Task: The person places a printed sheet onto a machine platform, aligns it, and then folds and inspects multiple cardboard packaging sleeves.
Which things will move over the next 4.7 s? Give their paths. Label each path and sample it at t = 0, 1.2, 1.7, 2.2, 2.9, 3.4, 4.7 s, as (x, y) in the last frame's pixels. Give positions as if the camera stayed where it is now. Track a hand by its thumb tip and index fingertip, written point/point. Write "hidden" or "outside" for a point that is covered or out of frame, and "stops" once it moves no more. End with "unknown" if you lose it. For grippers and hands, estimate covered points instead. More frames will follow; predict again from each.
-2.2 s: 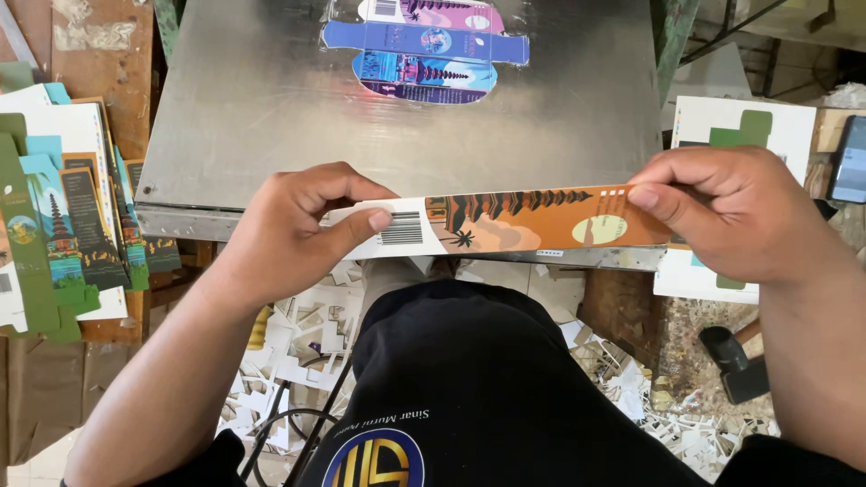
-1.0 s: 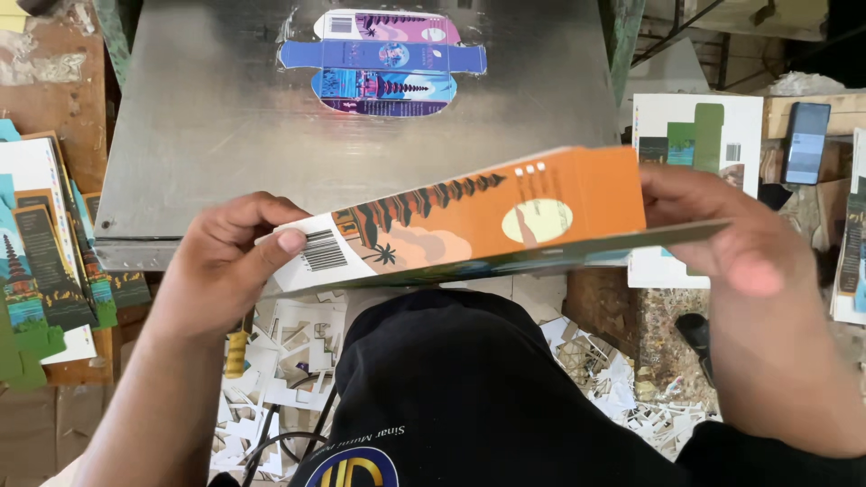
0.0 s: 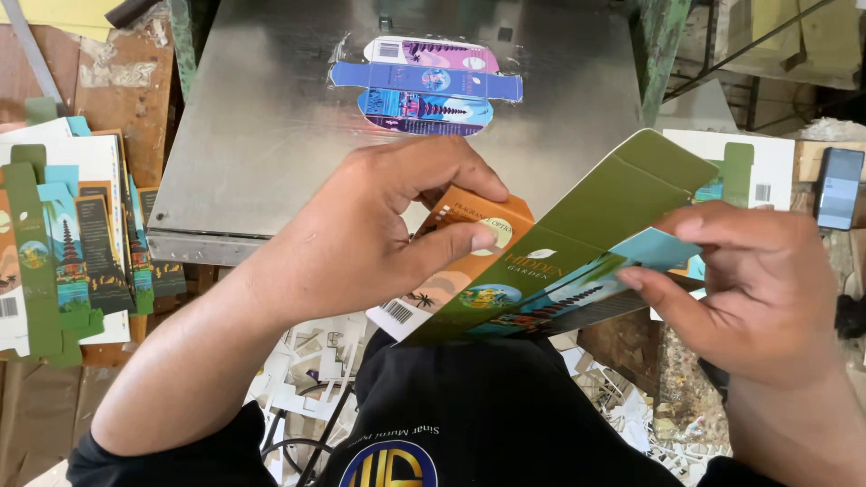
green, orange and blue printed packaging sleeve: (534, 264) (540, 246) (530, 277) (494, 266) (508, 241) (510, 259) (497, 177)
left hand: (489, 240)/(499, 203) (515, 241)/(507, 236) (517, 263)/(515, 248) (468, 246)/(465, 182) (477, 270)/(500, 194) (494, 267)/(496, 245) (384, 202)/(376, 170)
right hand: (635, 290)/(689, 229) (587, 267)/(594, 226) (575, 278)/(571, 272) (578, 251)/(578, 251) (529, 290)/(564, 173) (532, 266)/(533, 239) (622, 240)/(604, 170)

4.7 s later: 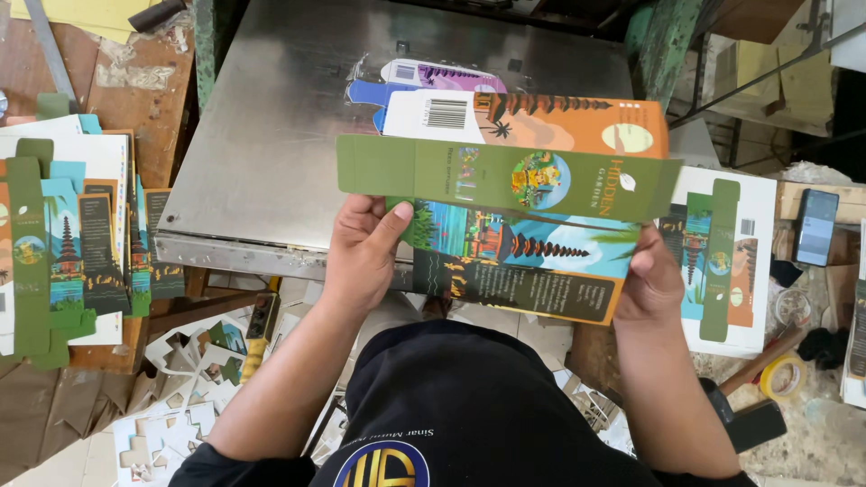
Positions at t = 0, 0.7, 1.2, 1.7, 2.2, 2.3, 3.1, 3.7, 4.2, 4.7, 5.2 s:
green, orange and blue printed packaging sleeve: (514, 196) (503, 241) (526, 252) (510, 274) (506, 280) (506, 268) (544, 244) (542, 233) (586, 212) (590, 220) (561, 225)
left hand: (404, 214)/(397, 183) (522, 308)/(489, 191) (501, 287)/(489, 244) (453, 281)/(425, 275) (433, 286)/(448, 301) (419, 280)/(421, 295) (417, 254)/(414, 229) (422, 252)/(423, 241) (453, 252)/(464, 231) (512, 306)/(472, 209) (494, 289)/(467, 208)
right hand: (631, 261)/(615, 195) (589, 275)/(591, 229) (613, 257)/(681, 215) (593, 273)/(592, 258) (526, 297)/(523, 289) (574, 280)/(563, 274) (652, 259)/(673, 240) (668, 298)/(728, 311) (565, 267)/(576, 239) (546, 295)/(545, 270) (497, 349)/(493, 308)

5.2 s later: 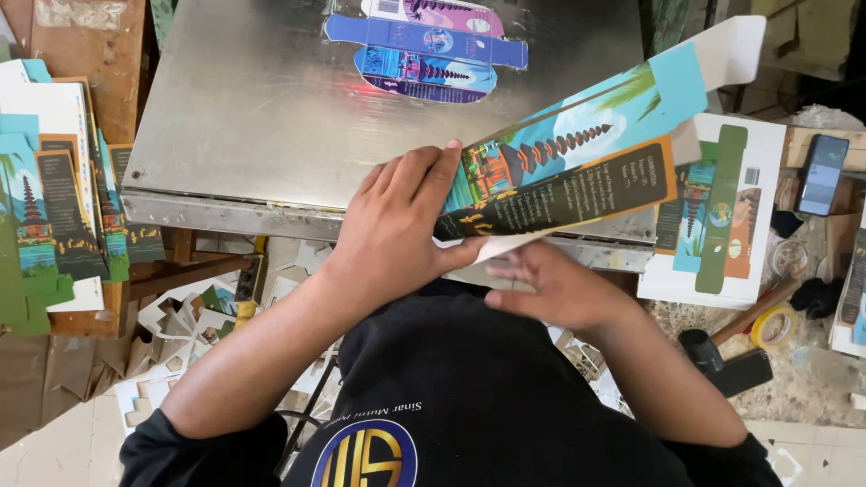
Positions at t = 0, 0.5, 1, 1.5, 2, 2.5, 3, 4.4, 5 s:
green, orange and blue printed packaging sleeve: (562, 169) (517, 231) (491, 239) (498, 198) (463, 172) (441, 176) (498, 187) (542, 194) (510, 218)
left hand: (487, 242)/(457, 152) (487, 243)/(470, 224) (426, 223)/(414, 236) (375, 203)/(345, 182) (378, 178)/(350, 133) (373, 201)/(370, 134) (419, 198)/(391, 102) (477, 212)/(452, 162) (482, 209)/(495, 174)
right hand: (491, 305)/(486, 264) (549, 230)/(539, 213) (571, 230)/(557, 223) (644, 212)/(641, 208) (639, 218)/(627, 214) (613, 360)/(540, 169) (553, 166)/(520, 108) (608, 205)/(605, 180) (581, 219)/(648, 131)

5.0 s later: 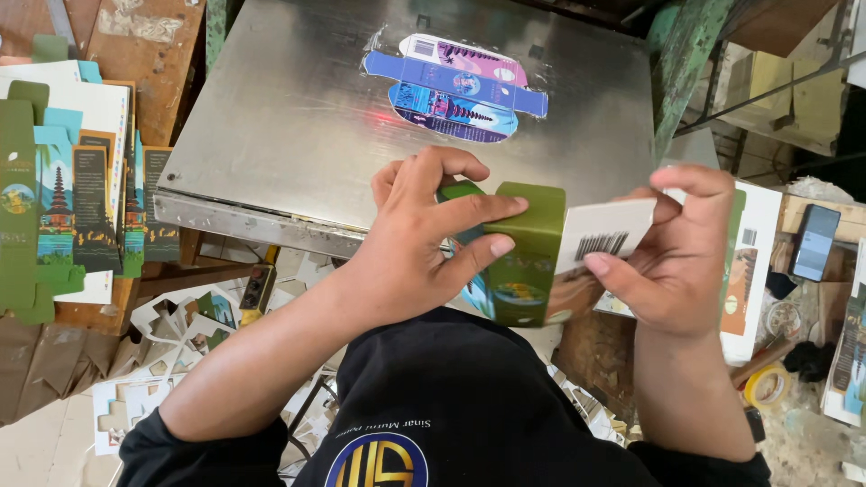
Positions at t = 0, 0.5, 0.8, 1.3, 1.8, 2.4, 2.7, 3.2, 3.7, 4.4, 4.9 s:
green, orange and blue printed packaging sleeve: (530, 257) (529, 268) (539, 252) (539, 244) (526, 229) (545, 224) (540, 223) (502, 238) (482, 240) (331, 227) (15, 202)
left hand: (507, 247)/(522, 215) (497, 248)/(500, 258) (516, 273)/(511, 263) (519, 259)/(515, 253) (517, 279)/(509, 167) (537, 235)/(536, 215) (536, 239)/(527, 230) (469, 231)/(466, 185) (433, 223)/(442, 222) (224, 228)/(234, 209) outside
right hand: (595, 264)/(662, 191) (577, 280)/(597, 219) (582, 276)/(578, 266) (574, 287)/(594, 232) (577, 285)/(591, 241) (557, 249)/(564, 225) (558, 244)/(562, 238) (569, 250)/(576, 214) (532, 255)/(508, 213) (442, 189)/(408, 135) (397, 173)/(398, 154)

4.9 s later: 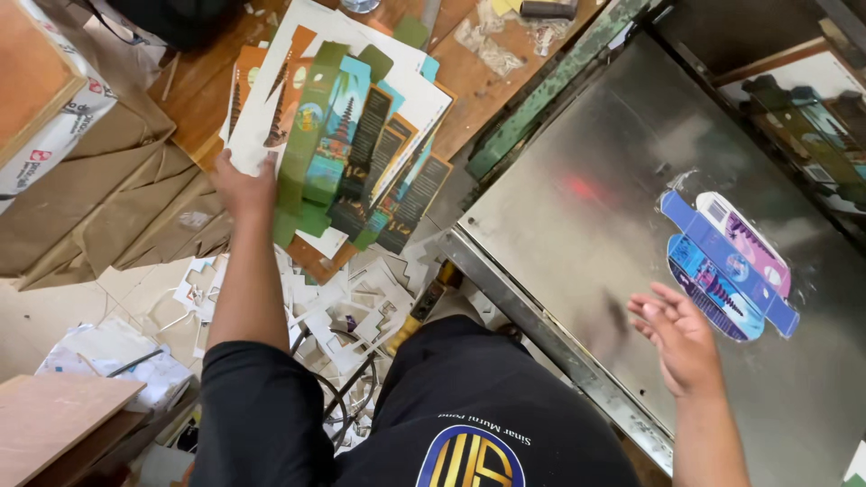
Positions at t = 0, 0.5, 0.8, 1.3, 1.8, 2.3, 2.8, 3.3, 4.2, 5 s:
green, orange and blue printed packaging sleeve: (314, 135) (349, 108) (331, 131) (333, 122) (258, 95) (191, 129) (235, 129) (240, 147) (247, 166) (516, 175)
stack of flat printed carton blanks: (365, 169) (365, 169) (365, 169) (365, 169) (365, 169) (365, 169) (324, 145) (332, 147) (266, 180) (531, 180)
left hand: (269, 158)/(229, 154) (377, 138)/(328, 105) (381, 185)/(321, 136) (374, 162)/(361, 167) (161, 99)/(185, 73) (149, 200)/(144, 168) (279, 202)/(256, 175) (305, 196)/(274, 173) (181, 215)/(194, 223) (401, 189)/(420, 166)
right hand: (649, 317)/(652, 295) (633, 367)/(641, 352) (637, 386)/(651, 368) (657, 374)/(666, 362) (600, 314)/(611, 297) (399, 173)/(404, 140) (376, 138)/(380, 136) (362, 171)/(389, 120) (374, 144)/(391, 85) (622, 234)/(633, 188)

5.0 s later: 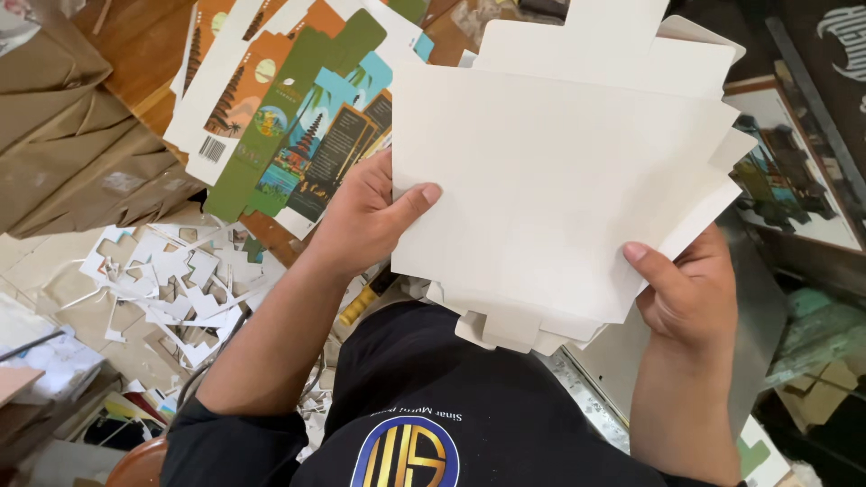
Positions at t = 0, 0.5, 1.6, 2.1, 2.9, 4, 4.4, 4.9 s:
green, orange and blue printed packaging sleeve: (548, 189) (446, 99) (583, 156) (624, 196) (589, 195) (325, 92) hidden hidden
stack of flat printed carton blanks: (582, 203) (509, 115) (692, 179) (746, 222) (644, 221) (369, 121) hidden hidden
left hand: (438, 194)/(453, 170) (372, 147)/(354, 111) (494, 178)/(480, 117) (519, 190)/(505, 145) (504, 207)/(508, 177) (372, 156)/(371, 123) (619, 280)/(647, 259) (706, 418)/(712, 376)
right hand: (634, 254)/(648, 212) (617, 264)/(643, 249) (616, 280)/(658, 277) (619, 302)/(621, 270) (639, 314)/(664, 292) (602, 344)/(635, 328) (546, 464)/(564, 448) outside

